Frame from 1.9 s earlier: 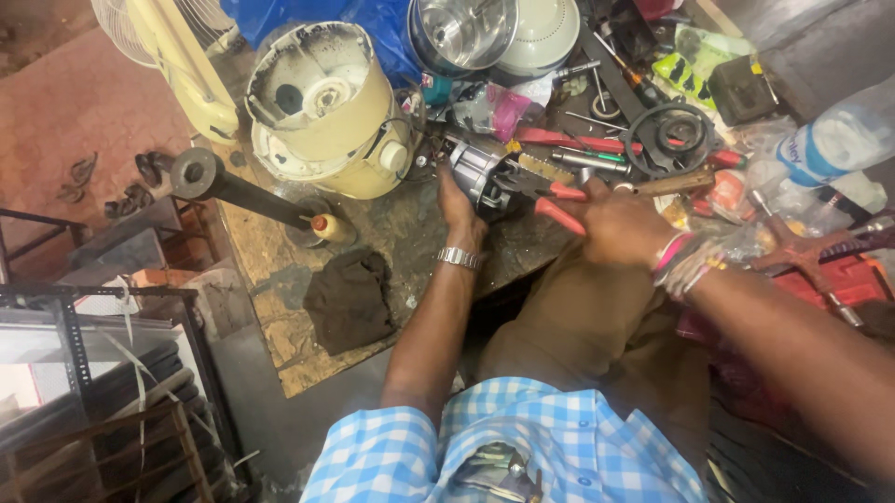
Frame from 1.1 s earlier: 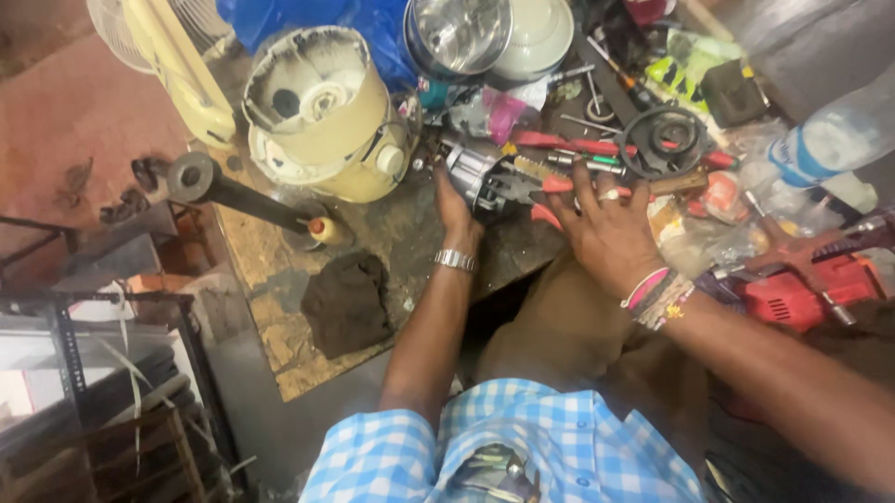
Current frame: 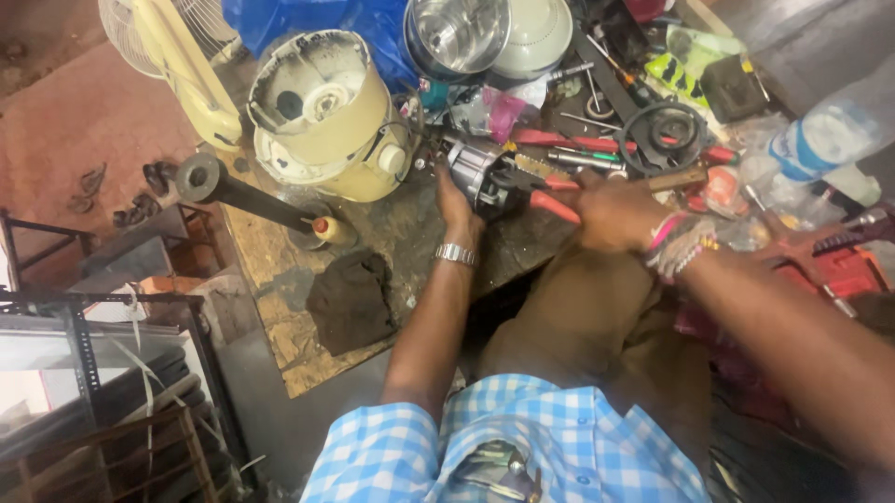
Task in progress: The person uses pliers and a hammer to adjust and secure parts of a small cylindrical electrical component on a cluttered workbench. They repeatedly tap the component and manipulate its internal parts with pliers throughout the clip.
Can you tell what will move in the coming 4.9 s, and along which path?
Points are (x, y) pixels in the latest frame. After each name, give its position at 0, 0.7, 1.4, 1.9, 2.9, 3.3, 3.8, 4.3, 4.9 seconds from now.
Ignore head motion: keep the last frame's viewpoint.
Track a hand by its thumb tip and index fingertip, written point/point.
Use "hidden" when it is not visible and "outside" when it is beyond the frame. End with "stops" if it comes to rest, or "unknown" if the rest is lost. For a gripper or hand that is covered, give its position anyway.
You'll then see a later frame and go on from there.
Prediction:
red-handled pliers: (540, 190) (538, 196) (540, 192) (538, 197) (537, 191) (544, 199) (510, 260) (504, 239) (504, 239)
right hand: (581, 237)/(548, 196) (585, 241)/(570, 208) (581, 237)/(541, 199) (577, 237)/(542, 197) (574, 217)/(556, 189) (600, 246)/(556, 200) (546, 271)/(531, 257) (564, 242)/(561, 213) (796, 253)/(798, 240)

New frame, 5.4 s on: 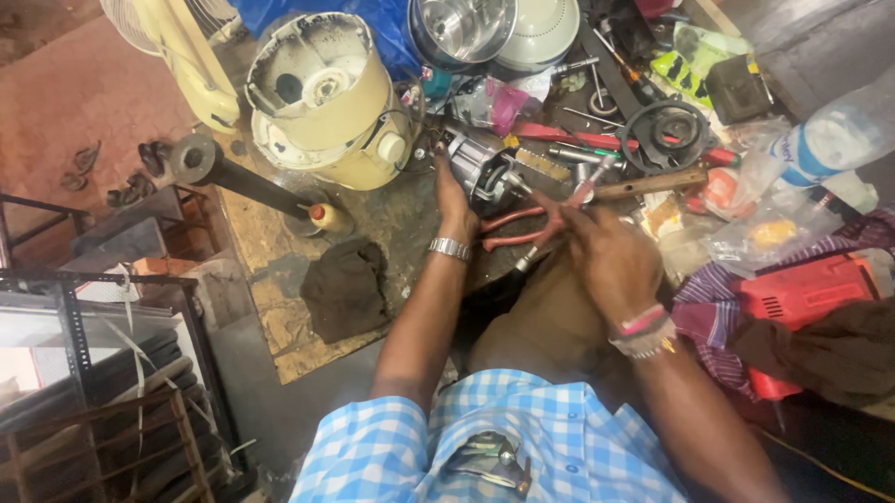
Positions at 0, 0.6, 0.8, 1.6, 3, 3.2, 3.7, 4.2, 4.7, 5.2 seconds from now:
reddish cross socket wrench: (564, 215) (543, 199) (537, 198) (541, 205) (540, 203) (538, 201) (534, 198) (535, 206) (531, 204) (556, 198)
right hand: (569, 237)/(561, 208) (563, 212)/(547, 188) (566, 212)/(546, 185) (559, 174)/(557, 202) (548, 238)/(525, 191) (523, 216)/(513, 179) (525, 218)/(524, 185) (564, 207)/(600, 176) (529, 229)/(534, 185) (558, 205)/(550, 205)

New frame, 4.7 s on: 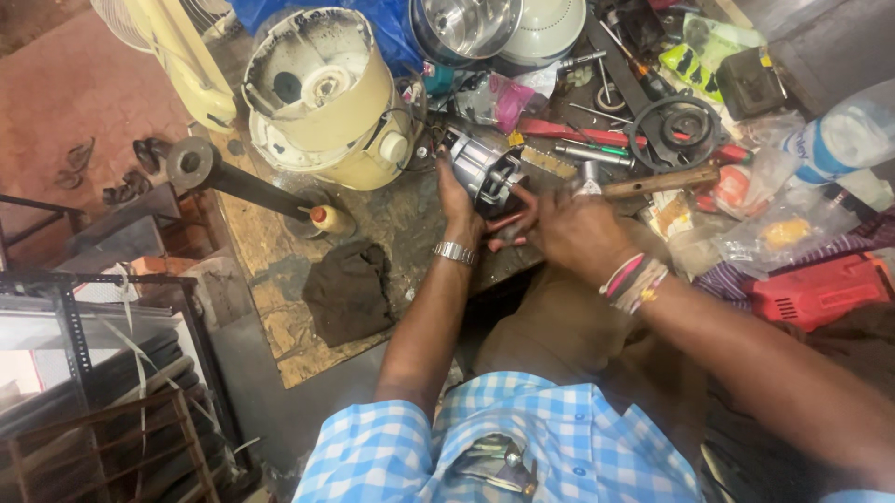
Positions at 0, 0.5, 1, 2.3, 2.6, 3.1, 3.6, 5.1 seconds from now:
reddish cross socket wrench: (540, 207) (564, 200) (569, 189) (541, 199) (547, 204) (559, 207) (557, 200) (604, 200)
right hand: (537, 232)/(542, 186) (566, 207)/(558, 206) (581, 204)/(590, 181) (549, 221)/(552, 196) (555, 178)/(559, 208) (564, 227)/(544, 195) (568, 218)/(533, 187) (592, 211)/(599, 189)

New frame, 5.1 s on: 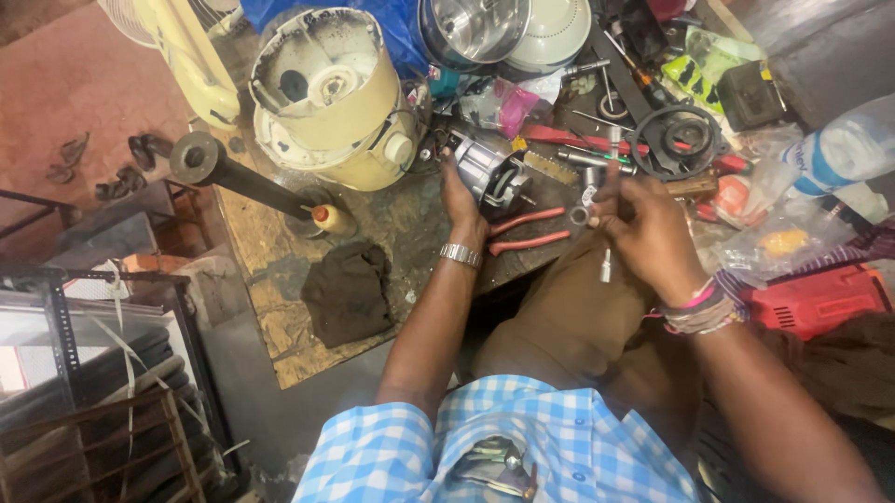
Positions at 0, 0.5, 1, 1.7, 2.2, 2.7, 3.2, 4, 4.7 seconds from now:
reddish cross socket wrench: (610, 205) (637, 214) (564, 210) (557, 211) (560, 205) (549, 206) (574, 211) (562, 201) (565, 199)
right hand: (598, 216)/(606, 194) (598, 216)/(622, 198) (580, 228)/(559, 199) (556, 223)/(533, 187) (566, 222)/(534, 187) (560, 214)/(551, 194) (577, 229)/(581, 212) (559, 220)/(535, 187) (566, 223)/(565, 202)

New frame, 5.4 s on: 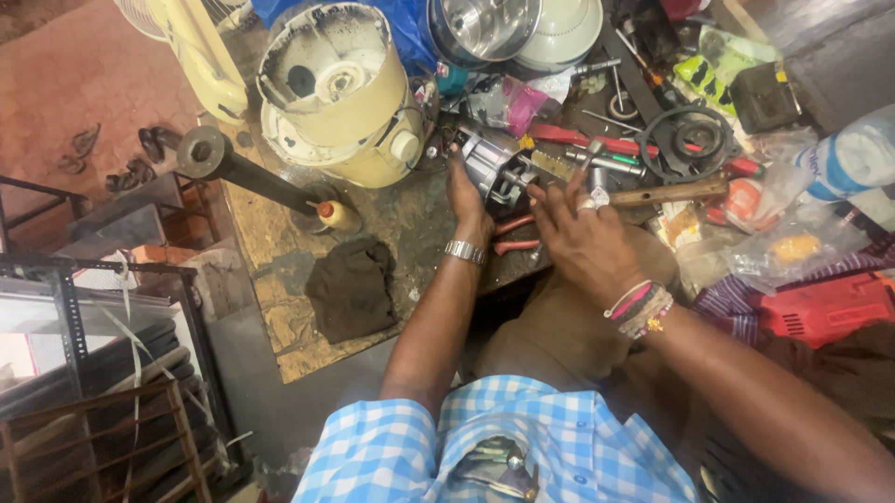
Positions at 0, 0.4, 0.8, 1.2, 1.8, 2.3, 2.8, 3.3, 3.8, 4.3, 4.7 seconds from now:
reddish cross socket wrench: (565, 200) (563, 212) (568, 194) (564, 201) (565, 220) (633, 254) (638, 259) stops
left hand: (451, 148)/(473, 145) (453, 151)/(471, 147) (452, 147)/(474, 146) (452, 147)/(474, 147) (451, 152)/(472, 150) (495, 157)/(467, 143) (506, 172)/(454, 161) (516, 188)/(468, 165) (523, 163)/(442, 160) (499, 148)/(437, 147) (572, 233)/(453, 152)
right hand: (561, 227)/(540, 194) (562, 224)/(545, 193) (552, 226)/(541, 194) (557, 219)/(538, 183) (568, 242)/(545, 205) (611, 266)/(619, 226) (615, 269)/(631, 235) stops

